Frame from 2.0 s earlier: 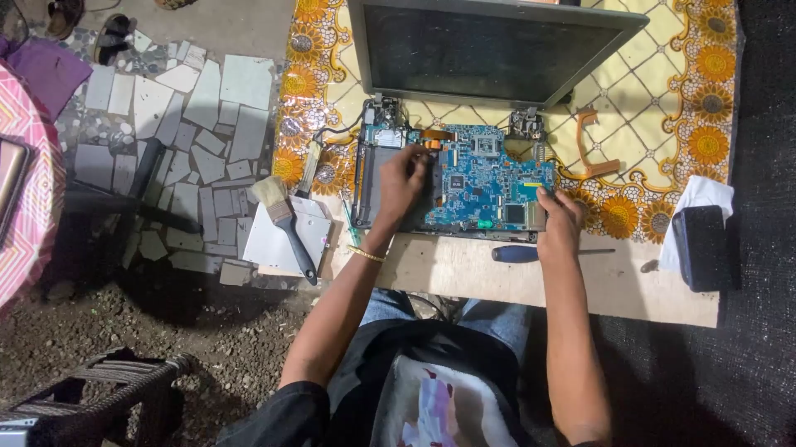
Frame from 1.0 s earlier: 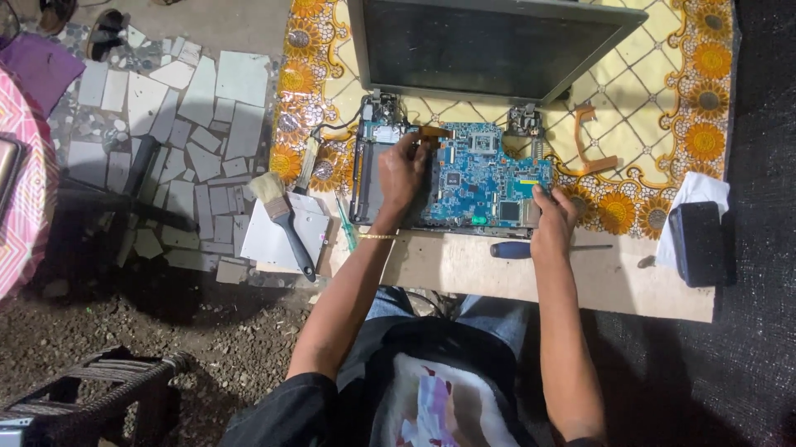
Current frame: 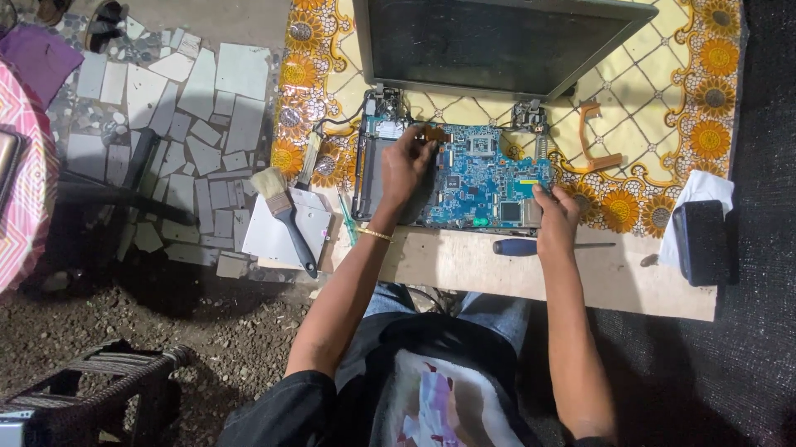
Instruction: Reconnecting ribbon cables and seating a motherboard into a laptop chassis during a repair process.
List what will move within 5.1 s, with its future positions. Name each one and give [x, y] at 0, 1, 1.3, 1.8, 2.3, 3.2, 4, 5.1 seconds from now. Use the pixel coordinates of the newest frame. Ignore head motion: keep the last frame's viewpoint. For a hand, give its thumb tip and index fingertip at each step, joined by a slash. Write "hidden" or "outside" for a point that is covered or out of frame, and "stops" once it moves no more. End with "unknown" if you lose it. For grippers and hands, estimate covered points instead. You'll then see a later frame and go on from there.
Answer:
left hand: [439, 148]/[434, 132] [441, 203]/[439, 205] [436, 201]/[438, 203] [433, 203]/[434, 204] [442, 200]/[436, 188] [442, 191]/[439, 182] [442, 199]/[433, 189] [447, 199]/[439, 170]
right hand: [535, 184]/[550, 185] [540, 192]/[549, 188] [540, 195]/[547, 188] [534, 194]/[533, 185] [543, 188]/[545, 179] [547, 176]/[545, 164] [536, 180]/[540, 164] [534, 209]/[544, 202]

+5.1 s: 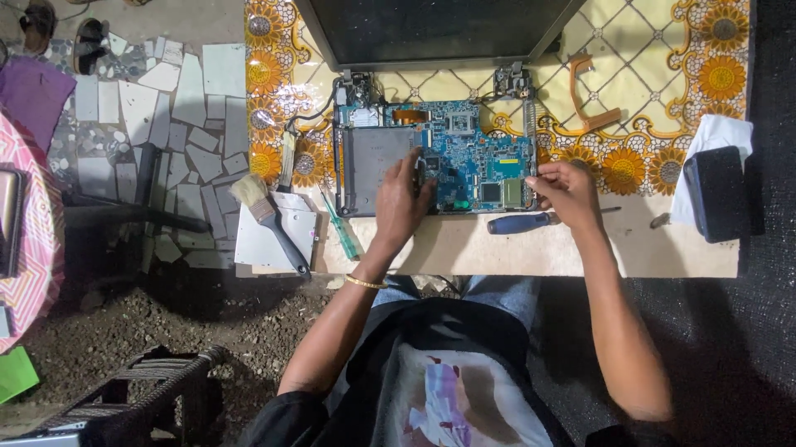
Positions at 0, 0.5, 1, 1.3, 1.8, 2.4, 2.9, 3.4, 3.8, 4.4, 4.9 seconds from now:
left hand: [433, 182]/[420, 153] [439, 185]/[424, 156] [440, 182]/[423, 151] [436, 177]/[423, 148] [429, 169]/[426, 147] [428, 172]/[425, 148] [429, 171]/[426, 147] [414, 125]/[417, 120] [407, 123]/[408, 123] [400, 121]/[406, 123] [400, 121]/[405, 122]
right hand: [527, 180]/[538, 170] [546, 146]/[558, 138] [431, 123]/[436, 96] [431, 122]/[434, 97] [430, 116]/[435, 98] [429, 116]/[433, 92] [427, 95]/[428, 97] [426, 103]/[427, 102] [434, 104]/[429, 103] stops

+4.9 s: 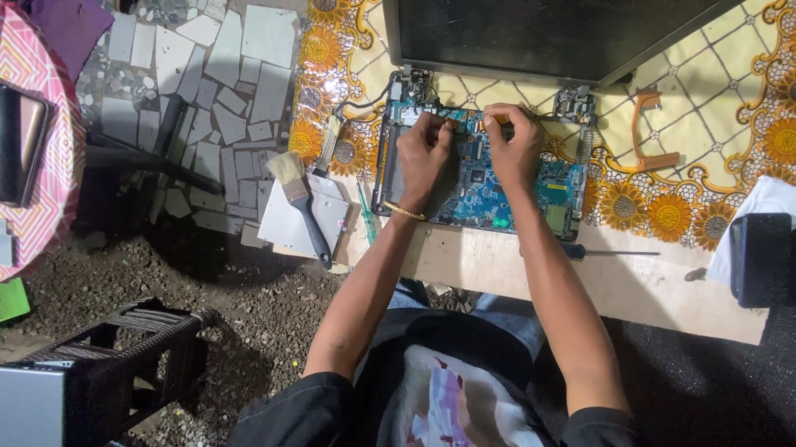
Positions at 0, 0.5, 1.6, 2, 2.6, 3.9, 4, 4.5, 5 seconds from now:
short orange ribbon cable: [480, 123] [472, 124] [462, 118] [463, 119] [463, 118] [478, 121] [477, 121] [471, 118] [471, 118]
left hand: [451, 125]/[455, 127] [451, 126]/[454, 128] [450, 124]/[450, 125] [449, 123]/[451, 123] [449, 122]/[454, 124] [464, 130]/[466, 117] stops
right hand: [492, 112]/[484, 111] [479, 114]/[475, 110] [471, 127]/[472, 108] [470, 125]/[471, 103] [470, 123]/[467, 106] [499, 121]/[485, 111] [501, 121]/[482, 120] [477, 118]/[482, 118] [484, 113]/[483, 114]

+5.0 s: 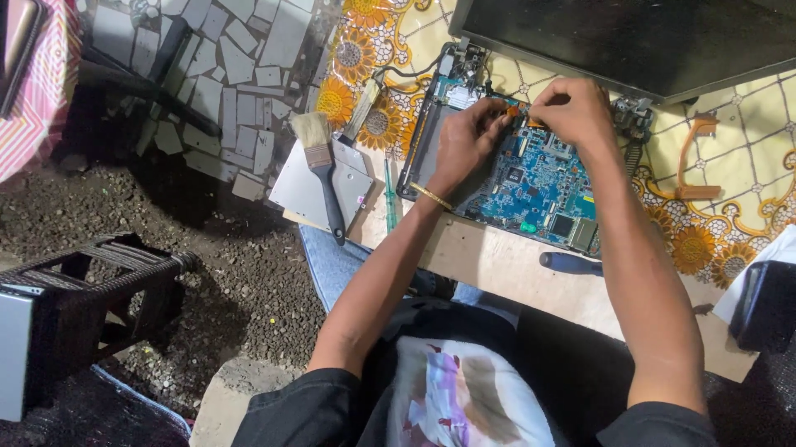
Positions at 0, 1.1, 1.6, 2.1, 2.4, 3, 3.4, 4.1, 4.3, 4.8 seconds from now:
short orange ribbon cable: [520, 114] [516, 110] [515, 111] [530, 124] [537, 124] [522, 114] [522, 114] [526, 116] [527, 116] [525, 122]
left hand: [507, 120]/[509, 110] [504, 121]/[508, 109] [508, 120]/[506, 109] [508, 122]/[517, 116] [506, 120]/[518, 117] [494, 111]/[510, 114] [510, 110]/[510, 119] [525, 107]/[524, 99] [508, 116]/[510, 124] [512, 128]/[518, 114]
right hand: [532, 112]/[532, 112] [527, 117]/[518, 112] [534, 118]/[532, 116] [548, 122]/[543, 122] [537, 122]/[540, 121] [535, 118]/[529, 116] [542, 116]/[537, 110] [538, 117]/[542, 101] stops

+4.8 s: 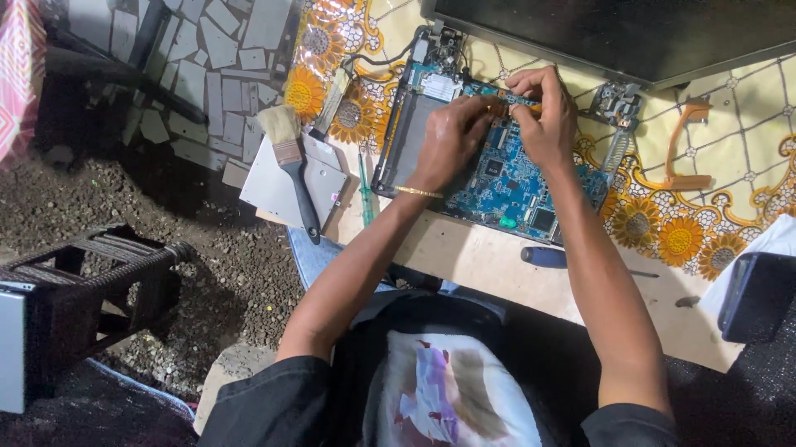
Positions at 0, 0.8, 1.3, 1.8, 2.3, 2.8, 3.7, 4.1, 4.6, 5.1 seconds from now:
short orange ribbon cable: [506, 109] [521, 108] [507, 106] [502, 107] [501, 106] [500, 107] [500, 106] [492, 102] [500, 106] [498, 107]
left hand: [493, 116]/[499, 101] [476, 113]/[473, 112] [470, 112]/[467, 121] stops
right hand: [518, 106]/[520, 92] [513, 105]/[508, 103] [516, 111]/[503, 112] [523, 105]/[518, 111] [511, 108]/[516, 103] [510, 111]/[515, 102] [508, 108]/[511, 101] [498, 100]/[512, 99] [512, 110]/[517, 97] [509, 110]/[518, 96]

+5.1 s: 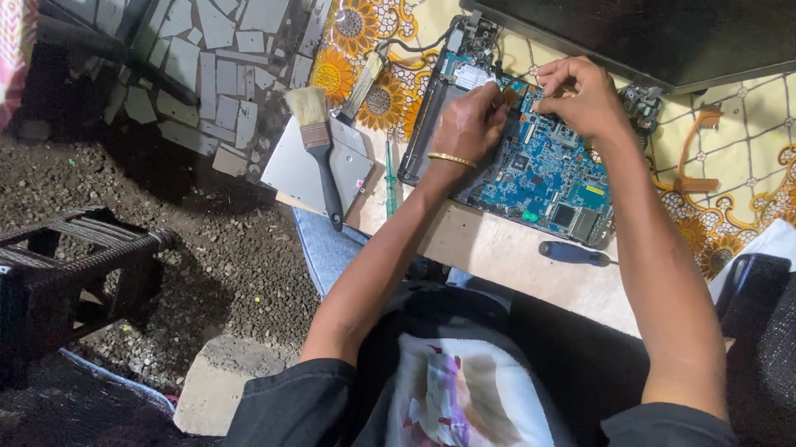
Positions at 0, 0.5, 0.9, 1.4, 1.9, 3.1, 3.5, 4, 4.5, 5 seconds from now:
left hand: [502, 105]/[497, 110] [503, 104]/[501, 108] [503, 104]/[498, 109] [502, 105]/[502, 95] [529, 98]/[529, 102] [523, 83]/[519, 102] [522, 103]/[526, 94] [521, 101]/[529, 102] stops

